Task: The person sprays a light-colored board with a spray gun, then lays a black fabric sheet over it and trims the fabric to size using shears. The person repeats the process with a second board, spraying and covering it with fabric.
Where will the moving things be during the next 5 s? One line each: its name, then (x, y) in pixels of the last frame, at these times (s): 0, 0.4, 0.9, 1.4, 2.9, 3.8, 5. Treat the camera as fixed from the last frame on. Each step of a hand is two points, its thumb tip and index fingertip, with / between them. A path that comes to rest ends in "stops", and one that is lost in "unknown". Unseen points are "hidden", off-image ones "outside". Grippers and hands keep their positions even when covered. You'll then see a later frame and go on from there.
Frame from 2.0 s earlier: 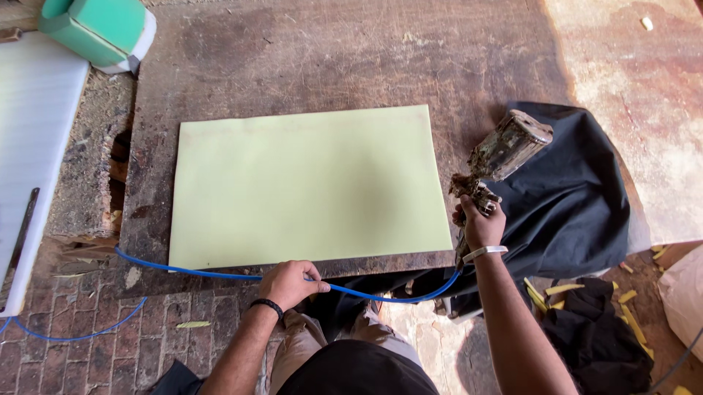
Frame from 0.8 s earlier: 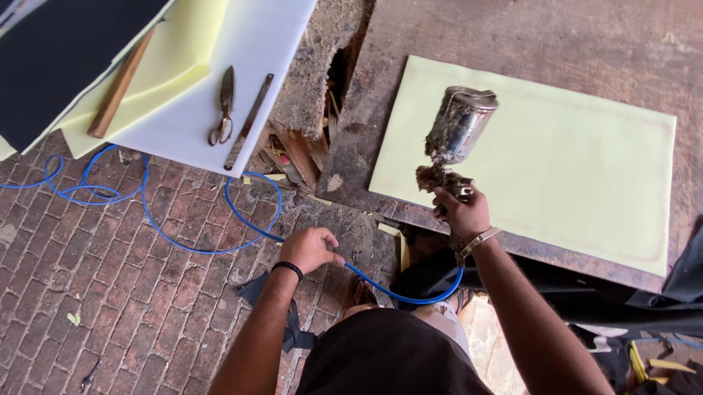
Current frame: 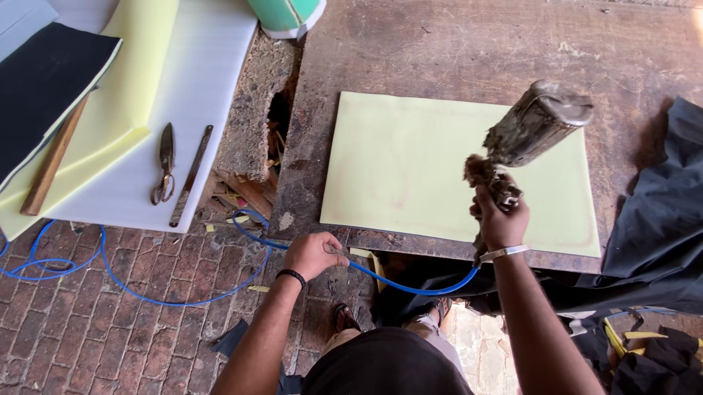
metal spray gun: (511, 151) (547, 174) (615, 192) (682, 203) (422, 125) (289, 110) (289, 110)
blue air hose: (346, 261) (393, 264) (449, 268) (498, 270) (307, 241) (267, 257) (195, 256)
large black fabric sheet: (654, 230) (654, 230) (654, 230) (654, 230) (654, 230) hidden outside
left hand: (353, 266)/(342, 250) (397, 269)/(386, 252) (455, 270)/(443, 253) (505, 275)/(491, 257) (307, 240)/(301, 226) (263, 237)/(263, 234) (527, 295)/(519, 287)
right hand: (482, 191)/(496, 178) (518, 211)/(529, 199) (582, 225)/(584, 225) (642, 234)/(647, 222) (411, 165)/(422, 155) (298, 162)/(307, 148) (589, 277)/(584, 279)

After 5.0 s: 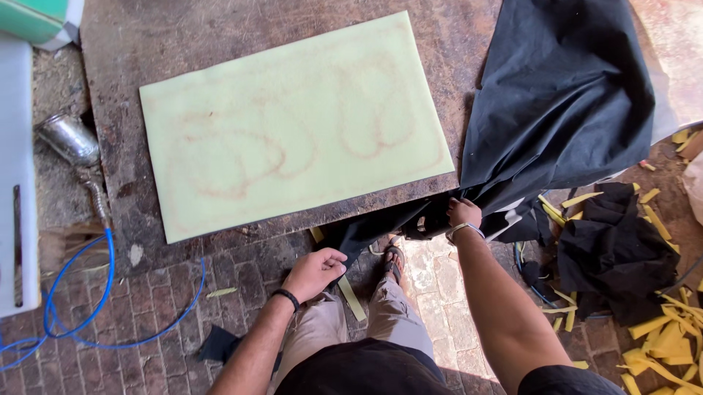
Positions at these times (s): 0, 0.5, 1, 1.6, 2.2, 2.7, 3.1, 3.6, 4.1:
large black fabric sheet: (549, 110) (534, 161) (501, 237) (486, 289) (593, 326) (502, 308) (498, 304) (500, 372) (444, 359)
left hand: (342, 268)/(342, 258) (421, 270)/(419, 242) (371, 362)/(375, 358) outside/(376, 387) (377, 339)/(365, 329) (226, 366)/(209, 364) (255, 362)/(247, 357) (268, 343)/(264, 341) outside
right hand: (451, 199)/(452, 201) (484, 255)/(456, 234) (420, 317)/(393, 327) outside/(434, 366) outside outside outside outside (641, 284)/(620, 277)

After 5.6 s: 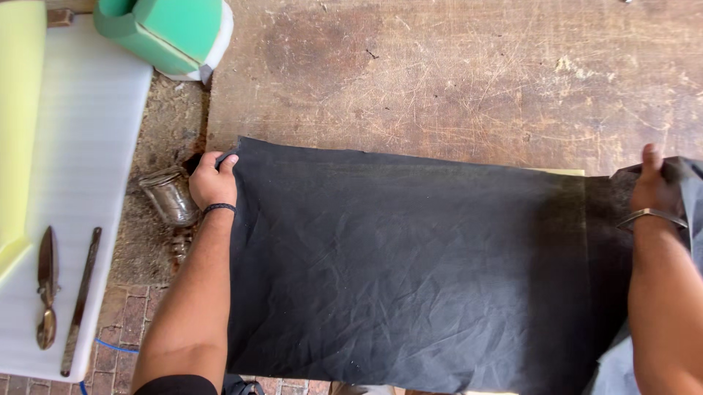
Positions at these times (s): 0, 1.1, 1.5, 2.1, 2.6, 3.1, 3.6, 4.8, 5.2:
large black fabric sheet: (428, 269) (456, 366) (482, 333) (452, 283) (433, 268) (428, 262) (435, 257) (393, 257) (382, 252)
left hand: (235, 155)/(221, 155) (212, 249)/(208, 248) (150, 264)/(140, 263) (229, 149)/(215, 148) (225, 153)/(214, 147) (242, 140)/(230, 140) (249, 143)/(237, 144) (231, 258)/(225, 264) (232, 333)/(227, 345)
right hand: (651, 149)/(654, 166) outside outside outside (693, 156)/outside (625, 151)/(652, 157) (609, 149)/(641, 152) (302, 206)/(305, 176) (298, 206)/(301, 174)

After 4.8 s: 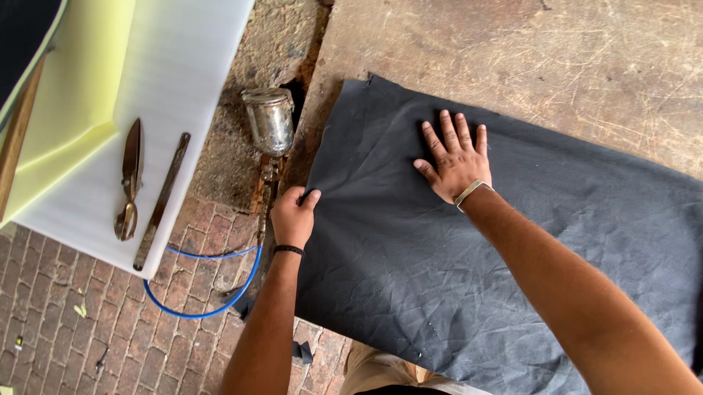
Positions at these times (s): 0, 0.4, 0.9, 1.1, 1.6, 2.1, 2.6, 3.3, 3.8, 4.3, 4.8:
large black fabric sheet: (494, 241) (482, 232) (471, 229) (477, 236) (520, 261) (520, 261) (520, 261) (553, 270) (563, 272) (568, 280) (554, 269)
left hand: (319, 193)/(310, 197) (305, 266)/(297, 273) (301, 276)/(293, 279) (303, 276)/(293, 279) (414, 232)/(414, 190) (414, 128)/(407, 90) (513, 363)/(529, 320) (560, 358)/(586, 328) (619, 388)/(647, 350) outside (682, 298)/outside
right hand: (413, 160)/(425, 121) (408, 157)/(420, 119) (393, 179)/(400, 140) (355, 263)/(354, 225) (339, 315)/(332, 279) (435, 209)/(452, 177) (482, 199)/(505, 162) outside outside outside outside

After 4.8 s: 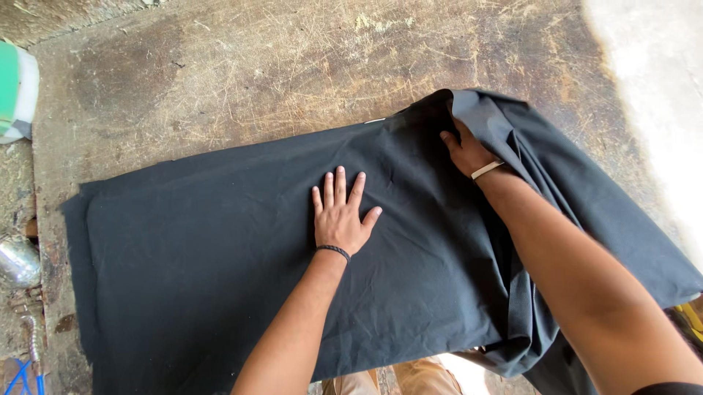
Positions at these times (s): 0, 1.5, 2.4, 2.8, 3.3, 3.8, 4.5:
left hand: (377, 209)/(359, 172) (331, 168)/(329, 138) (278, 325)/(254, 295) (183, 346)/(142, 342) (182, 251)/(162, 227) (165, 204)/(141, 181) (219, 183)/(199, 155)
right hand: (440, 135)/(451, 107) (378, 242)/(422, 216) (410, 276)/(455, 255) (417, 274)/(455, 250) (217, 269)/(227, 232) (200, 201)/(217, 168) (365, 120)/(405, 95)

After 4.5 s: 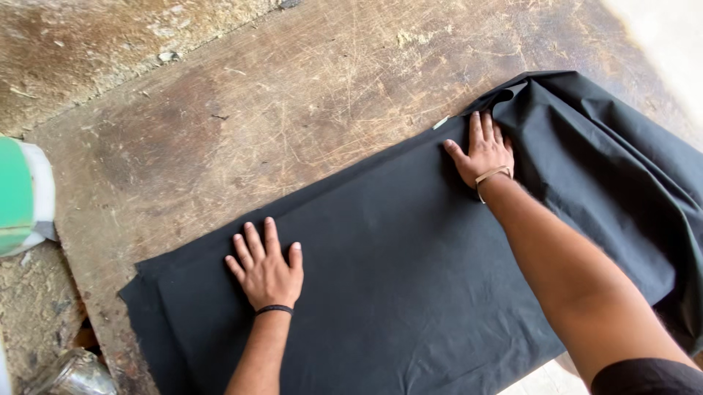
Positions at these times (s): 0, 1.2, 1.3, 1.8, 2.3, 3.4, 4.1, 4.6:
left hand: (297, 243)/(268, 217) (416, 366)/(383, 338) (345, 390)/(305, 378) outside/(244, 384) (224, 281)/(194, 260) outside outside outside
right hand: (444, 143)/(477, 110) (528, 304)/(545, 266) (529, 301)/(545, 263) (345, 361)/(333, 316) (225, 286)/(217, 257) outside outside outside

